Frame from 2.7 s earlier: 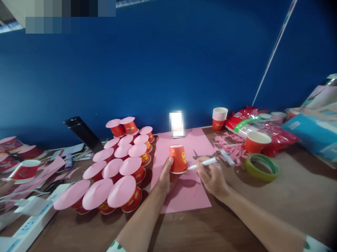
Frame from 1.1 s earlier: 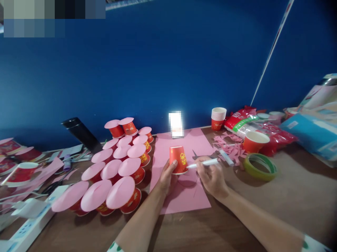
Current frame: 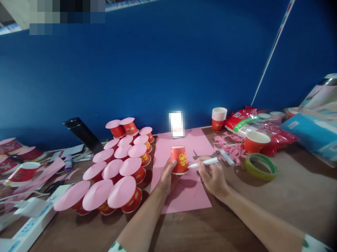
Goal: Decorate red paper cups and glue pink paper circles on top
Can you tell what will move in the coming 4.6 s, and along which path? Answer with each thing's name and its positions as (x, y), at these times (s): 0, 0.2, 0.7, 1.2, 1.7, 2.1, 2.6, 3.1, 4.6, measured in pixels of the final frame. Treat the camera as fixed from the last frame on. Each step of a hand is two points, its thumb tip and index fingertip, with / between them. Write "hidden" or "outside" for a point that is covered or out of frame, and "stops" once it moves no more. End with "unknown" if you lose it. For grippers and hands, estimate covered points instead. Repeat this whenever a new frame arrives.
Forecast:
left hand: (176, 160)/(180, 154) (176, 160)/(181, 155) (177, 160)/(180, 156) (176, 161)/(181, 158) (175, 159)/(178, 155) (180, 161)/(180, 156) (179, 161)/(181, 157) (179, 162)/(181, 157) (169, 157)/(176, 154)
right hand: (199, 162)/(198, 167) (199, 162)/(197, 167) (197, 162)/(196, 167) (199, 162)/(197, 166) (199, 161)/(197, 168) (197, 165)/(196, 170) (198, 163)/(197, 169) (198, 162)/(197, 168) (192, 167)/(189, 156)

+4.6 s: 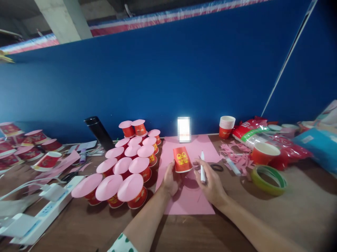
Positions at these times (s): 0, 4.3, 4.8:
red paper cup with gold print: (182, 160) (196, 154) (191, 156)
white marker pen: (203, 168) (211, 162) (206, 165)
right hand: (197, 172)/(195, 161) (199, 165)/(207, 151) (197, 166)/(202, 154)

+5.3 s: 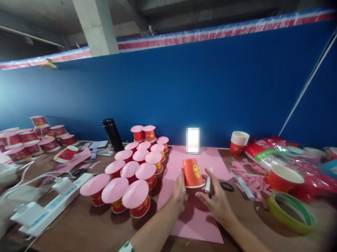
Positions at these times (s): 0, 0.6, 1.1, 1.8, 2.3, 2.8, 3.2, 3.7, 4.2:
red paper cup with gold print: (193, 174) (183, 173) (186, 177) (188, 174) (191, 175) (192, 176) stops
white marker pen: (209, 182) (224, 188) (221, 187) (221, 188) (218, 192) (215, 195) stops
right hand: (197, 191)/(205, 170) (217, 189)/(211, 186) (216, 186)/(212, 179) (216, 187)/(213, 181) (213, 190)/(210, 187) (210, 194)/(207, 191) (211, 192)/(207, 191) (209, 193)/(206, 191) (209, 194)/(205, 192)

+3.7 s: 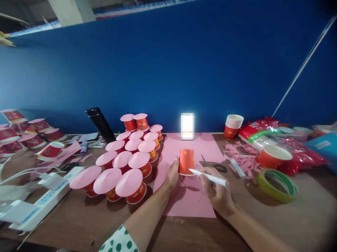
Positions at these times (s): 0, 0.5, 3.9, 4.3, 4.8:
white marker pen: (208, 176) (207, 177) (218, 167) (220, 166) (209, 176)
right hand: (203, 175)/(200, 174) (202, 177)/(199, 175) (214, 164)/(210, 167) (215, 164)/(211, 166) (206, 175)/(201, 171)

